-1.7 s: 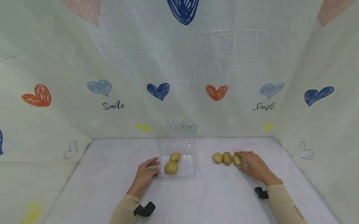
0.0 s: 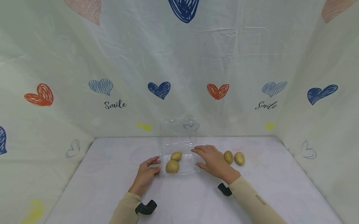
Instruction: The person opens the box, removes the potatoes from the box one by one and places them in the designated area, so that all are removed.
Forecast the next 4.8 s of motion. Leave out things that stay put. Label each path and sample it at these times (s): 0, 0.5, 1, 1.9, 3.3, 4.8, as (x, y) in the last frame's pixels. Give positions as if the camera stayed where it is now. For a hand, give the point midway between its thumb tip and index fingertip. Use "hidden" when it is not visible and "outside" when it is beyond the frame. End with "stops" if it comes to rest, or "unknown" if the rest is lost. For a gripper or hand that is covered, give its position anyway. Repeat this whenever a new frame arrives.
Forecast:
large round potato: (173, 166) (173, 166) (173, 166) (172, 167) (198, 157) (220, 173)
right hand: (193, 159) (179, 164) (171, 167) (170, 169) (196, 161) (219, 175)

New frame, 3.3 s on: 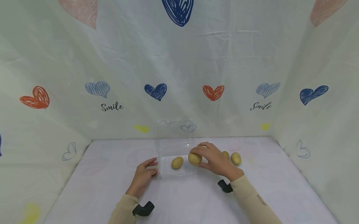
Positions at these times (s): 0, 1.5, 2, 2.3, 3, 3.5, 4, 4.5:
large round potato: (195, 158) (217, 173) (219, 172) (219, 173) (218, 172) (217, 170) stops
right hand: (193, 161) (216, 176) (217, 175) (217, 176) (217, 175) (216, 173) stops

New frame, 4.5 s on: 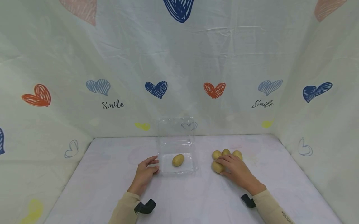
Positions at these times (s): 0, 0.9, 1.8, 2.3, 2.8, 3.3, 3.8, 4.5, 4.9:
small oval yellow potato: (178, 161) (178, 161) (178, 161) (178, 161) (177, 161) (179, 161) (180, 162) (184, 159) (190, 156)
right hand: (218, 169) (218, 167) (190, 163) (178, 162) (175, 164) (177, 163) (176, 165) (179, 162) (186, 160)

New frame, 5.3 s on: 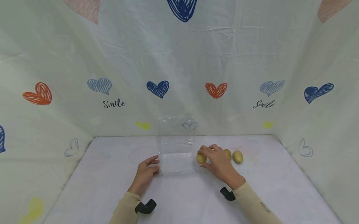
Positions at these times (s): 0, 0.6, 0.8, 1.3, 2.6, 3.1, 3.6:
small oval yellow potato: (202, 158) (215, 163) (220, 164) (228, 165) (233, 170) stops
right hand: (198, 162) (212, 167) (217, 167) (226, 168) (231, 173) stops

